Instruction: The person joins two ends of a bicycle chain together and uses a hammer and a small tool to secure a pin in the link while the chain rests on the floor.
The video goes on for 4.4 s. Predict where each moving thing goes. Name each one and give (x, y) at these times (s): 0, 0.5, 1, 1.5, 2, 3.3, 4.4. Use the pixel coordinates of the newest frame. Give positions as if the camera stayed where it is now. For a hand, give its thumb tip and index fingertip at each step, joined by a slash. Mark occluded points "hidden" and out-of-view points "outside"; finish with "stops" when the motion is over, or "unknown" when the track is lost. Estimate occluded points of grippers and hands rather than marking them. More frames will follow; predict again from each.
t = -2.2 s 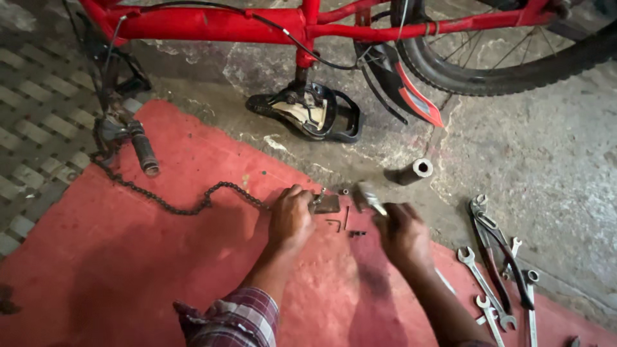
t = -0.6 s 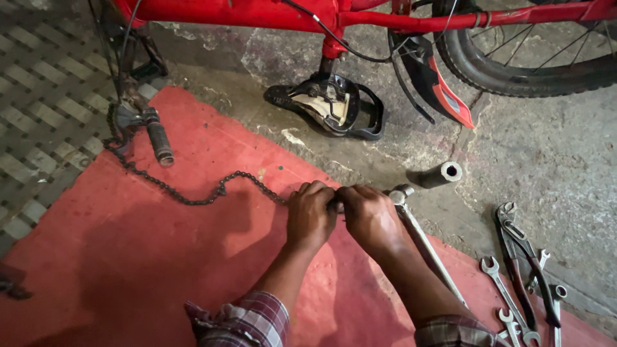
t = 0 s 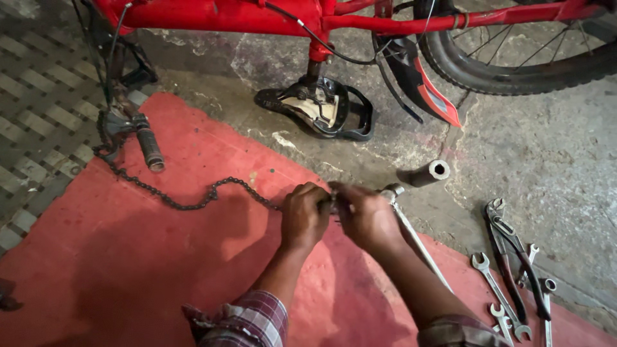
steel claw hammer: (412, 234) (412, 213) (385, 207) (371, 211) (355, 196) (409, 217) hidden
right hand: (344, 203)/(337, 191) (400, 201)/(402, 192) (369, 204)/(368, 188) (358, 205)/(355, 190) (335, 192)/(341, 181) (388, 209)/(397, 204) (346, 199)/(347, 184)

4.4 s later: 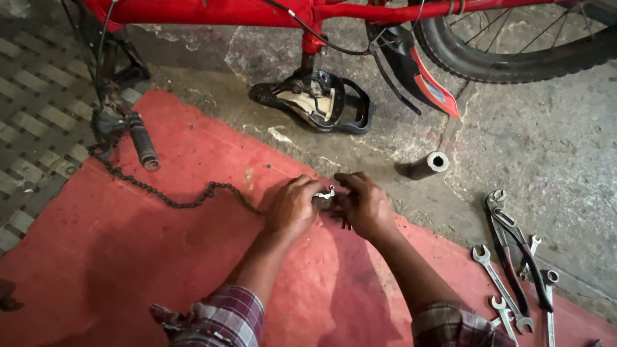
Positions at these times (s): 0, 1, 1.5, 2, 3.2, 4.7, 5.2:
steel claw hammer: hidden hidden hidden hidden (362, 205) (414, 218) (430, 238)
small silver punch: (322, 196) (321, 198) (319, 198) hidden hidden (310, 180) (316, 176)
left hand: (317, 199)/(323, 189) (324, 200)/(324, 195) (323, 202)/(324, 195) (326, 201)/(323, 195) (325, 196)/(320, 194) (312, 185)/(311, 181) (325, 179)/(318, 167)
right hand: (342, 193)/(342, 177) (341, 193)/(334, 188) (337, 191)/(334, 189) (328, 203)/(329, 195) (352, 205)/(351, 186) (399, 206)/(407, 200) (344, 191)/(342, 172)

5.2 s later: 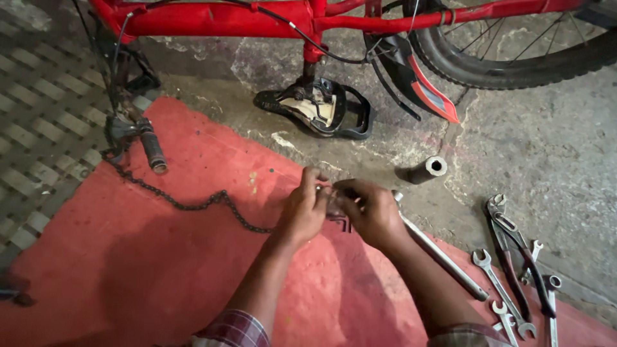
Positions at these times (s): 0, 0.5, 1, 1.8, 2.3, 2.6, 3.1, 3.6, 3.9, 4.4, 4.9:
steel claw hammer: (431, 246) (431, 246) (431, 246) (431, 246) (431, 246) (431, 246) (431, 246) (422, 229) (383, 207) (376, 209) (383, 217)
long bicycle chain: (213, 200) (217, 202) (219, 201) (224, 200) (226, 199) (226, 200) (226, 199) (223, 198) (223, 197) (216, 197) (221, 199)
small silver punch: (318, 185) (315, 189) (321, 195) (330, 198) stops
left hand: (327, 187)/(320, 176) (315, 190)/(319, 184) (324, 197)/(324, 191) (327, 198)/(329, 192) (330, 198)/(331, 194) (329, 199)/(329, 195) (325, 203)/(328, 200) stops
right hand: (345, 199)/(344, 181) (344, 197)/(334, 178) (343, 204)/(341, 195) (343, 204)/(345, 199) (343, 204)/(344, 200) (343, 205)/(345, 202) (346, 202)/(346, 194) (408, 224)/(417, 219) (375, 207)/(376, 181) (374, 205)/(370, 196) (374, 217)/(373, 196)

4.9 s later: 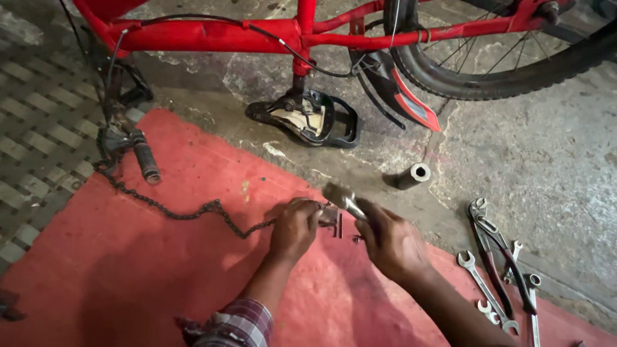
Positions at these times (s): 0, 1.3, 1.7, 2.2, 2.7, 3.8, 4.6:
steel claw hammer: (369, 221) (408, 240) (408, 240) (408, 240) (408, 240) (364, 215) (372, 218)
small silver punch: (323, 204) (312, 197) stops
thin dark nail: (340, 226) hidden (347, 203) (324, 205) hidden (321, 207) (327, 208)
right hand: (361, 222)/(360, 201) (337, 219)/(351, 227) (346, 205)/(347, 198) (328, 205)/(329, 201) (322, 206)/(322, 200) (359, 225)/(351, 191) (369, 225)/(359, 194)

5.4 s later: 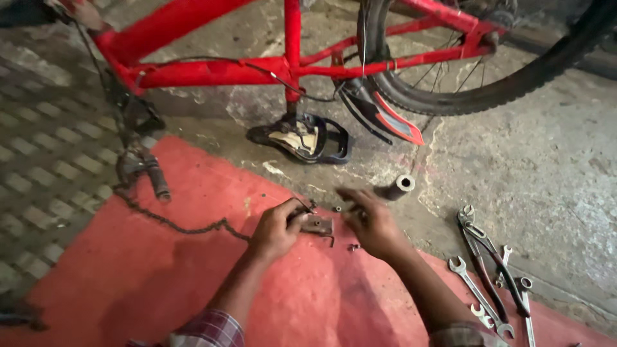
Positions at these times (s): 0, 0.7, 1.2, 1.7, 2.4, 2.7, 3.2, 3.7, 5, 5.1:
steel claw hammer: (371, 220) (403, 253) stops
long bicycle chain: (218, 225) (100, 328) outside (184, 304) (185, 264) (216, 230) (233, 230) (191, 305) outside outside
short chain link piece: (355, 247) (355, 247) (355, 247) (355, 247) (355, 247) (355, 247) (364, 211) (405, 57) (409, 71) (410, 67)
left hand: (305, 214)/(306, 208) (241, 191)/(248, 142) unknown
right hand: (348, 217)/(340, 190) (375, 84)/(310, 70) unknown

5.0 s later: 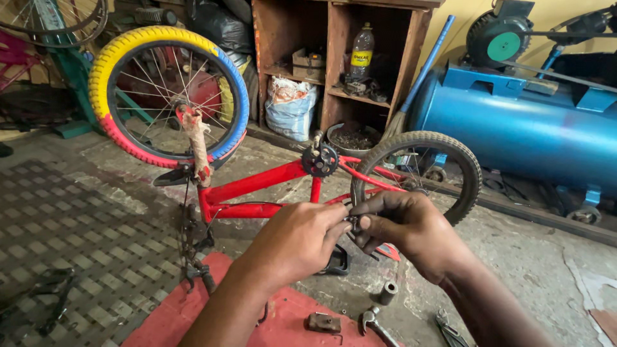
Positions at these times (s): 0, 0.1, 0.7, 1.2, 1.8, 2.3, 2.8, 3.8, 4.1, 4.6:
long bicycle chain: (265, 313) (263, 314) (272, 318) (220, 311) (274, 325) outside outside stops
short chain link piece: (355, 223) (354, 222) (347, 222) (268, 176) (306, 274) (318, 303) (319, 296) (320, 281) (320, 281) hidden
left hand: (347, 226)/(339, 224) (347, 227)/(339, 224) (340, 232)/(331, 230) (252, 185)/(259, 168) (306, 246)/(308, 236) (310, 306)/(316, 299) (309, 304)/(310, 299) (312, 305)/(312, 301) stops
right hand: (362, 223)/(355, 221) (360, 223)/(355, 222) (354, 228)/(347, 222) (275, 181)/(275, 183) (317, 247)/(315, 251) (323, 313)/(319, 311) (341, 308)/(342, 305) (335, 312)/(337, 301) (342, 305)/(343, 302) (332, 293)/(331, 291)

